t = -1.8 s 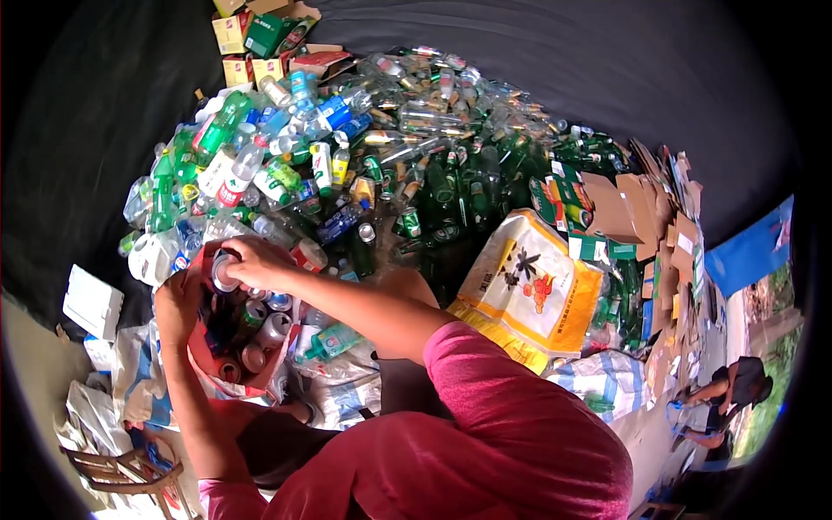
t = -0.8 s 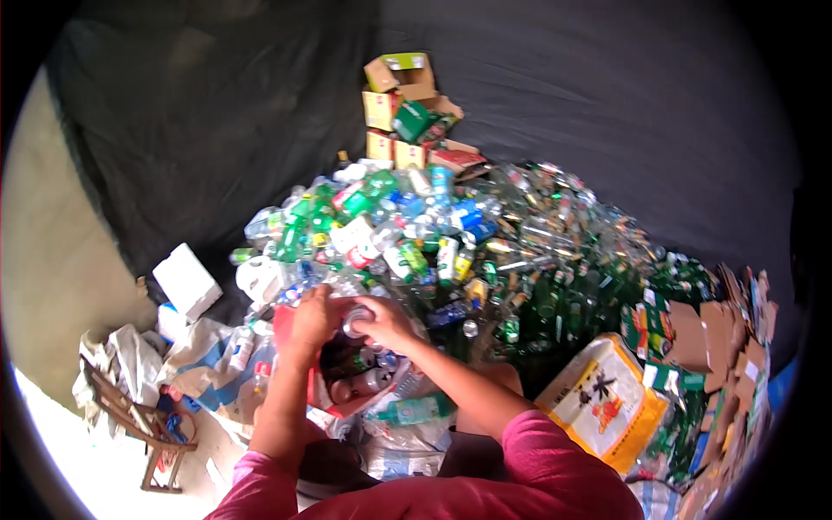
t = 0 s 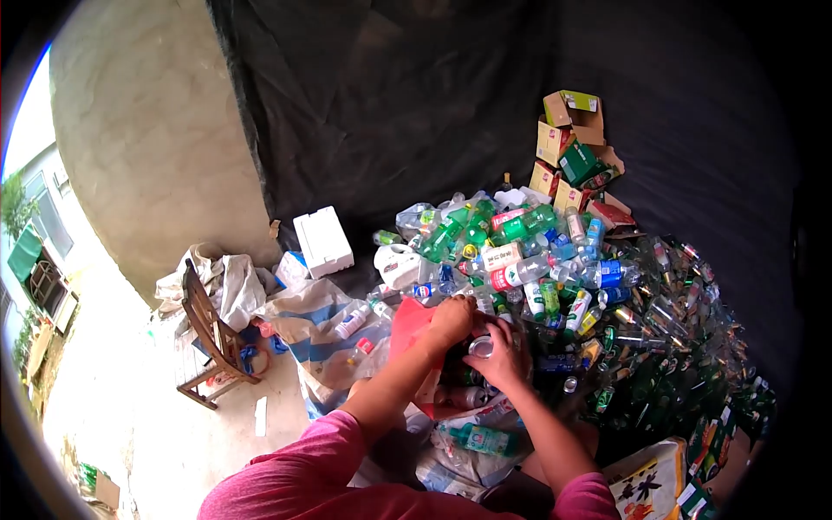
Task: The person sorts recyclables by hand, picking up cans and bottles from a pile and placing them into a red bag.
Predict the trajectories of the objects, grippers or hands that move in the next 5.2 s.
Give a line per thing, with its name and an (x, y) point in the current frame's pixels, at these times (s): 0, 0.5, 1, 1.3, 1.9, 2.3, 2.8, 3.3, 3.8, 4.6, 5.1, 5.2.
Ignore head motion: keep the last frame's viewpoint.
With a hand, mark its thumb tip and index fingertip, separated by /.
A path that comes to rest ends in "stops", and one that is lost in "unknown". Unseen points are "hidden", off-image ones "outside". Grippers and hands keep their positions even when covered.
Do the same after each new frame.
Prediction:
red bag: (435, 357) (455, 364) (466, 373) (470, 372) (463, 362) (454, 350) (458, 352) (466, 356) stops
silver-topped can: (481, 348) (480, 348) (481, 334) (482, 325) (484, 309) stops
left hand: (471, 316)/(468, 309) (488, 325)/(480, 321) (494, 333)/(490, 327) (492, 328)/(486, 322) (474, 304)/(469, 304) (461, 294)/(455, 295) (462, 292)/(463, 291) (475, 294)/(472, 292) (475, 294)/(473, 290) (474, 294)/(472, 291) (475, 289)/(470, 280) (471, 288)/(468, 277)
right hand: (470, 359)/(491, 322) (469, 352)/(489, 325) (478, 336)/(486, 328) (477, 332)/(487, 325) (531, 336)/(541, 329) (566, 373)/(573, 366) (568, 375)/(573, 367) (566, 379)/(570, 367) (562, 378)/(567, 369) (559, 382)/(563, 373) stops

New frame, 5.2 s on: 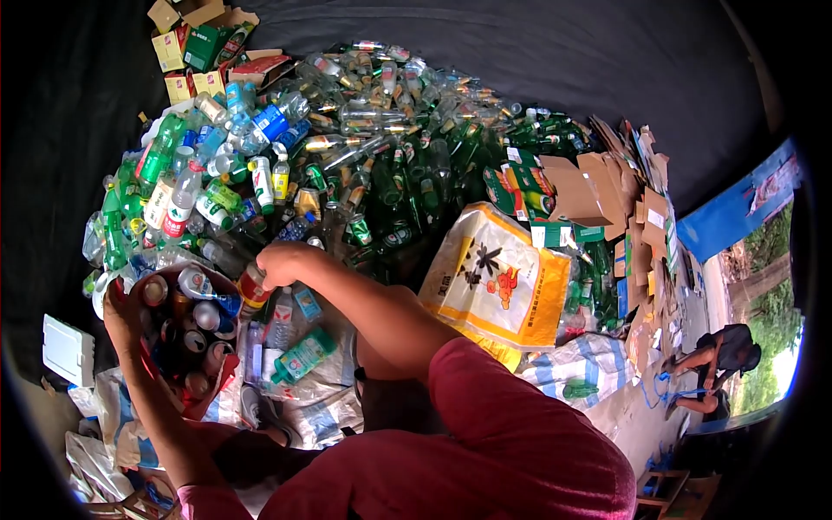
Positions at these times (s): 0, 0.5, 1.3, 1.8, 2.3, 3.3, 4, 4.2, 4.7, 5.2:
red bag: (187, 338) (186, 337) (185, 339) (183, 339) (189, 335) (180, 325) (175, 342) (171, 344) (166, 353) (165, 344)
green beer can: (359, 230) (359, 230) (359, 230) (359, 230) (359, 230) (361, 230) (307, 207) (229, 249) (161, 325) (167, 313)
left hand: (128, 287)/(119, 279) (126, 293)/(114, 282) (127, 296)/(115, 290) (118, 287)/(122, 296) (119, 291)/(120, 298) (120, 289)/(119, 295) (118, 305)/(116, 312) (118, 330)/(109, 326) (112, 345)/(108, 335) (103, 335)/(101, 327)
right hand: (269, 289)/(271, 274) (269, 292)/(268, 277) (265, 303)/(264, 288) (279, 261)/(279, 247) (339, 199)/(344, 191) (357, 232)/(359, 213) (307, 203)/(312, 192) (224, 246)/(228, 231) (148, 329)/(159, 308) (170, 264)/(182, 257)

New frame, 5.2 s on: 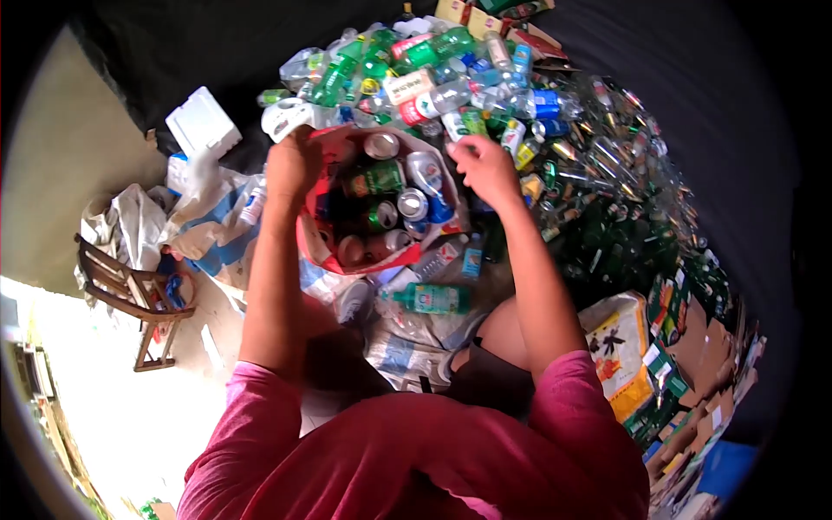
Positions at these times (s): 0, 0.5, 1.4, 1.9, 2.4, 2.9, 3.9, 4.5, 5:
red bag: (377, 201) (386, 200) (394, 198) (394, 189) (398, 190) (394, 195) (398, 196) (351, 205) (360, 203)
green beer can: (513, 226) (513, 226) (513, 226) (513, 226) (513, 229) (514, 223) (522, 239) (396, 187) (340, 173)
dark blue labeled plastic bottle: (497, 202) (497, 202) (497, 202) (497, 202) (497, 202) (497, 202) (504, 217) (509, 237) (512, 253)
left hand: (315, 143)/(314, 135) (330, 133)/(326, 126) (337, 131)/(331, 125) (336, 131)/(331, 124) (339, 134)/(339, 125) (337, 135)/(335, 127) (338, 139)/(336, 131) (300, 151)/(298, 139) (303, 142)/(301, 131)
right hand: (453, 149)/(460, 151) (558, 210)/(559, 214) (540, 218)/(543, 220) (509, 227)/(523, 216) (518, 228)/(520, 224) (514, 230)/(520, 217) (519, 231)/(525, 221) (409, 193)/(410, 166) (316, 182)/(334, 153)

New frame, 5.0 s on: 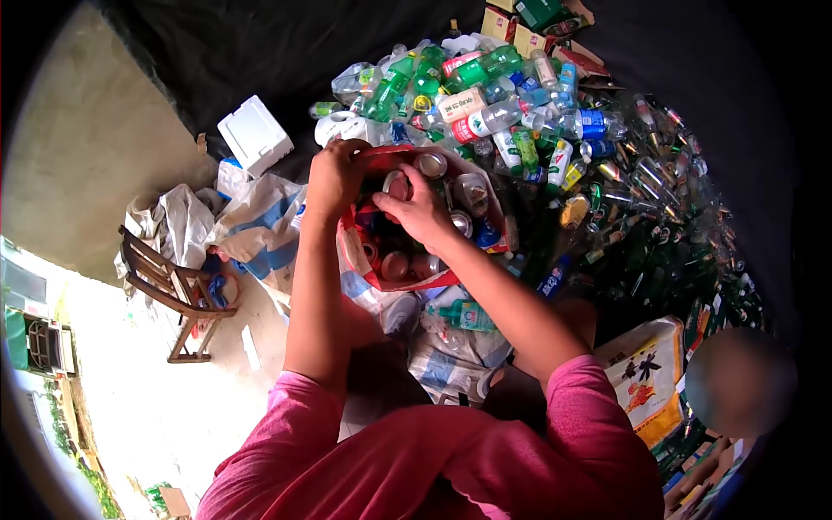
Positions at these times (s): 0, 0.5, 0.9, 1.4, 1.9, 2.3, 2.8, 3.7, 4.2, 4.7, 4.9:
red bag: (419, 218) (420, 222) (421, 215) (426, 205) (436, 203) (455, 211) (439, 201) (447, 209) (444, 205) (461, 217) (465, 220)
green beer can: (397, 188) (421, 185) (440, 182) (462, 180) stops
left hand: (365, 156)/(363, 146) (374, 159)/(376, 153) (367, 144)/(364, 140) (363, 134)/(360, 130) (395, 122)/(389, 118) (416, 128)/(411, 123) (405, 123)/(400, 118) (404, 139)/(400, 130) (400, 143)/(395, 140) (418, 151)/(419, 141) (430, 142)/(423, 145)
right hand: (377, 196)/(394, 169) (366, 178)/(373, 170) (366, 175)/(372, 167) (512, 258)/(509, 242) (542, 291)/(545, 279) (537, 291)/(537, 271) (542, 293)/(547, 252) (540, 294)/(548, 262) (539, 292)/(540, 276) (527, 292)/(532, 275) (527, 290)/(532, 273)

